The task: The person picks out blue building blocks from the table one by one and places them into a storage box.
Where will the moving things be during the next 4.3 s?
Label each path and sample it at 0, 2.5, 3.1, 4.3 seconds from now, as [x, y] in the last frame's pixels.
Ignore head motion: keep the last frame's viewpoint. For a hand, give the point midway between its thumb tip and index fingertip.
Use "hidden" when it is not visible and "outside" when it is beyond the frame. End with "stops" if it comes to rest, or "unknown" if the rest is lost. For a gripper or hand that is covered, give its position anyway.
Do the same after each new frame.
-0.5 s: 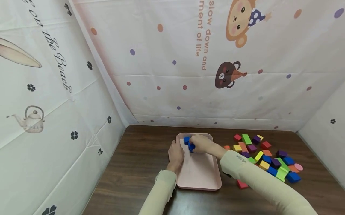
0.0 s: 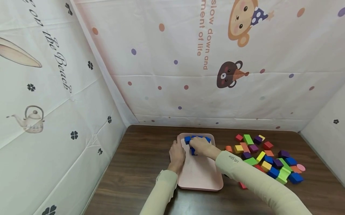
blue cube block: [268, 159] [264, 147] [223, 138] [199, 149]
right hand: [195, 152] [269, 148] [224, 139] [200, 152]

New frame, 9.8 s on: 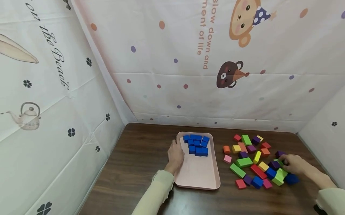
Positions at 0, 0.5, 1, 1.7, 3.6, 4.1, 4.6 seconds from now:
blue cube block: [286, 162] [288, 157] [290, 153] [219, 145] [194, 154] stops
blue cube block: [257, 182] [257, 182] [257, 182] [257, 182] [257, 182] [258, 182] [240, 168]

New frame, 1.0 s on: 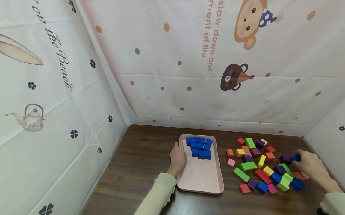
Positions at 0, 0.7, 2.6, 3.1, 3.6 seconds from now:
blue cube block: [296, 158] [223, 149] [196, 157] stops
blue cube block: [262, 188] [262, 188] [261, 187] [263, 187] [244, 172]
right hand: [299, 160] [223, 152] [260, 184] [263, 191] [244, 175]

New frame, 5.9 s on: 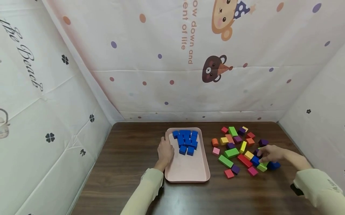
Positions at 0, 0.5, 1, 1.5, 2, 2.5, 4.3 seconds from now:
blue cube block: [256, 161] [247, 155] [237, 149] [199, 148] [195, 151] stops

